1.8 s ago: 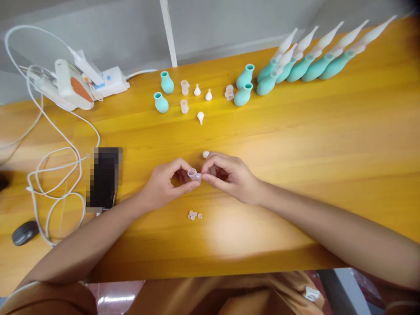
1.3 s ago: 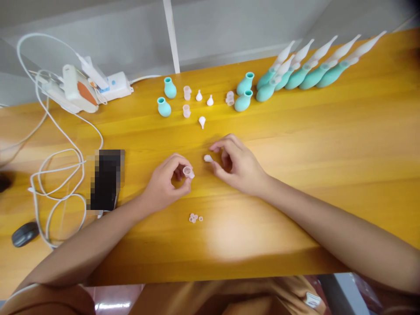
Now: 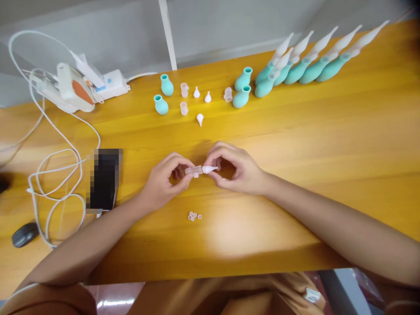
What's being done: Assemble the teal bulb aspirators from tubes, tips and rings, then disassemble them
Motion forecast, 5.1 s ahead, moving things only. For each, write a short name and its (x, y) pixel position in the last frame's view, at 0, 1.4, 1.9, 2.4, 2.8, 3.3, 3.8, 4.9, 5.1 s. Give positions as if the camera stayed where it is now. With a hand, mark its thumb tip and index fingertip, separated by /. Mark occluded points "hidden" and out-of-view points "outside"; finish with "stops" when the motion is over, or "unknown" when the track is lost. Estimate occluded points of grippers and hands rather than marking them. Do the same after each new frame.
white nozzle tip: (209, 169) (206, 169) (205, 168) (206, 169) (205, 169) (204, 171) (202, 172) (202, 163) (202, 165)
right hand: (210, 174)/(208, 170) (209, 175)/(208, 169) (208, 172)/(208, 168) (209, 174)/(207, 169) (209, 174)/(210, 171) (208, 176)/(210, 174) (207, 176)/(210, 175) (233, 130)/(223, 138) (236, 122)/(234, 102)

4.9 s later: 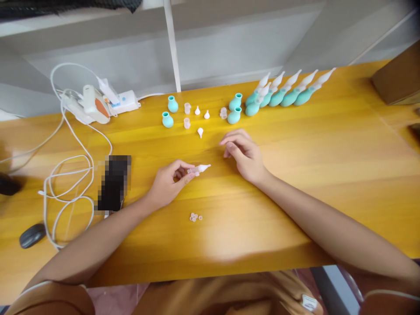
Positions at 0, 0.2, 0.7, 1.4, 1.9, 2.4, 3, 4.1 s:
clear plastic tube: (194, 171) (194, 171) (198, 180) (201, 181) (209, 169) (206, 174) (203, 183) (206, 187)
white nozzle tip: (203, 167) (203, 169) (210, 180) (209, 180) (219, 168) (215, 173) (213, 184) (215, 187)
teal bulb: (234, 116) (233, 117) (225, 124) (189, 167) (189, 171) (186, 175) (187, 180) (191, 185)
small translucent ring: (197, 174) (197, 175) (201, 185) (201, 185) (213, 173) (208, 179) (206, 187) hidden
left hand: (196, 174)/(194, 169) (196, 174)/(195, 170) (199, 183)/(199, 178) (197, 182)/(200, 176) (191, 179)/(189, 165) (186, 183)/(191, 171) (197, 187)/(196, 179) (200, 193)/(195, 184)
right hand: (229, 141)/(221, 148) (231, 135)/(229, 120) (230, 140)/(224, 124) (208, 183)/(220, 188) (221, 165)/(234, 177) (214, 174)/(230, 182) (209, 193)/(226, 187) (211, 198)/(229, 189)

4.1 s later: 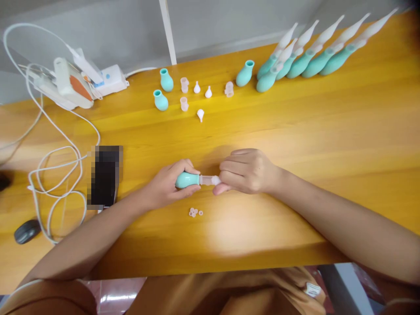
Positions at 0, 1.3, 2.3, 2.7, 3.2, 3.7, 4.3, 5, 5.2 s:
clear plastic tube: (206, 180) (205, 183) (273, 96) (301, 60) (293, 62) (294, 63) stops
white nozzle tip: (216, 180) (215, 184) hidden hidden hidden hidden (308, 51) stops
teal bulb: (187, 180) (186, 182) (256, 109) (285, 79) stops
clear plastic tube: (184, 104) (184, 104) (184, 104) (184, 104) (184, 104) (184, 104) (184, 104) (180, 111) (182, 122)
white nozzle tip: (200, 114) (200, 114) (200, 114) (200, 114) (200, 114) (200, 114) (199, 113) (201, 132) (202, 139)
left hand: (199, 187)/(194, 178) (200, 191)/(196, 177) (176, 166)/(190, 159) (179, 167)/(190, 163) (180, 168)/(191, 166) (181, 170)/(191, 167) (183, 171)/(193, 170) (181, 171)/(191, 170) (176, 162)/(177, 158)

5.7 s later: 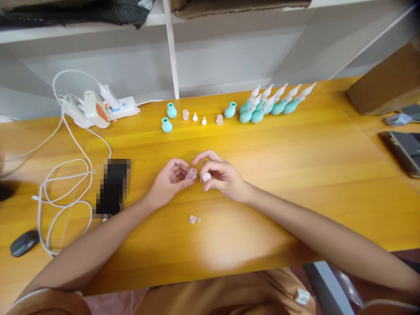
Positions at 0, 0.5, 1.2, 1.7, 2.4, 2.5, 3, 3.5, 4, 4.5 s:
clear plastic tube: (191, 174) (196, 186) (199, 184) (200, 183) (202, 183) (203, 182) (199, 189) (200, 194) stops
white nozzle tip: (207, 178) (212, 180) (210, 178) (211, 178) (209, 181) (209, 180) (212, 176) (212, 177) (211, 178) (206, 189)
small translucent ring: (199, 220) (199, 220) (199, 220) (199, 220) (199, 220) (199, 220) (199, 220) (200, 217) (199, 206) (201, 190)
left hand: (195, 181)/(187, 169) (196, 189)/(198, 184) (197, 189)/(207, 182) (197, 188)/(209, 179) (198, 188)/(207, 182) (198, 189)/(207, 181) (191, 199)/(199, 192) (200, 216)/(201, 217) (200, 204)/(200, 202) (202, 191)/(202, 188)
right hand: (198, 191)/(203, 184) (204, 195)/(213, 184) (203, 190)/(212, 185) (203, 190)/(213, 185) (202, 191)/(213, 186) (202, 192)/(212, 186) (205, 189)/(215, 183) (206, 190)/(217, 183) (205, 192)/(214, 185) (204, 202)/(207, 193)

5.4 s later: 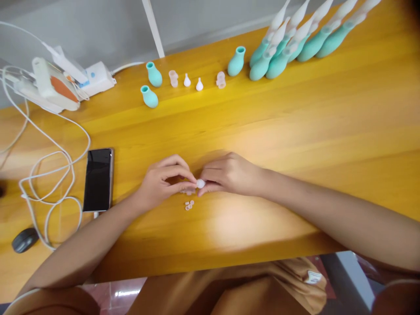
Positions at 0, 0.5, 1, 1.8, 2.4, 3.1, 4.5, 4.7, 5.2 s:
clear plastic tube: (188, 191) (188, 191) (188, 194) (186, 177) (190, 176) (191, 182) (197, 171) (198, 168) (200, 168)
white nozzle tip: (200, 184) (200, 182) (201, 177) (201, 176) (202, 177) (201, 180) (206, 166) stops
small translucent ring: (196, 185) (194, 183) (194, 188) (193, 196) stops
left hand: (198, 186)/(196, 183) (192, 183)/(194, 181) (194, 196)/(195, 196) (182, 182)/(189, 176) (192, 183)/(192, 174) (194, 191)/(188, 179) (184, 187)/(180, 179) (184, 205)/(188, 207) (189, 202)/(191, 207)
right hand: (197, 196)/(204, 182) (197, 194)/(203, 183) (199, 193)/(205, 183) (200, 189)/(210, 181) (200, 185)/(211, 179) (199, 187)/(215, 182) (204, 167)/(222, 175) stops

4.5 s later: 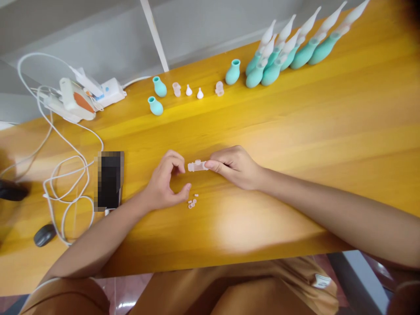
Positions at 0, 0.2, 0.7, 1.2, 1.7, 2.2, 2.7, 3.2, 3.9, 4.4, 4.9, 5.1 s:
clear plastic tube: (196, 166) (197, 164) (197, 165) (197, 165) (197, 165) (196, 167) (194, 180) (196, 177) (196, 176) (196, 178) (197, 175) (196, 171)
white nozzle tip: (206, 165) (207, 163) (207, 165) (207, 164) (207, 165) (206, 165) (202, 178) (203, 175) (203, 173) (203, 176) (205, 171) (205, 166)
small translucent ring: hidden hidden hidden hidden hidden (192, 192) (189, 181) (192, 176) (193, 175) (196, 175) (197, 172) (196, 166)
left hand: (187, 185)/(183, 177) (187, 202)/(191, 203) (192, 200)/(193, 204) (184, 203)/(194, 203) (189, 198)/(194, 203) (192, 190)/(194, 192) (186, 177)/(190, 180) (190, 176)/(195, 176) (193, 178)/(193, 176) (194, 177)/(195, 175) (195, 179)/(199, 173) (198, 183)/(199, 167)
right hand: (204, 165)/(222, 174) (205, 161)/(223, 174) (205, 163)/(223, 175) (205, 162)/(222, 174) (205, 162)/(221, 174) (204, 163)/(218, 175) (199, 181)/(213, 183) (200, 172)/(210, 180) (200, 170)/(207, 180) (200, 174)/(212, 182) (202, 168)/(205, 180) (202, 162)/(207, 181)

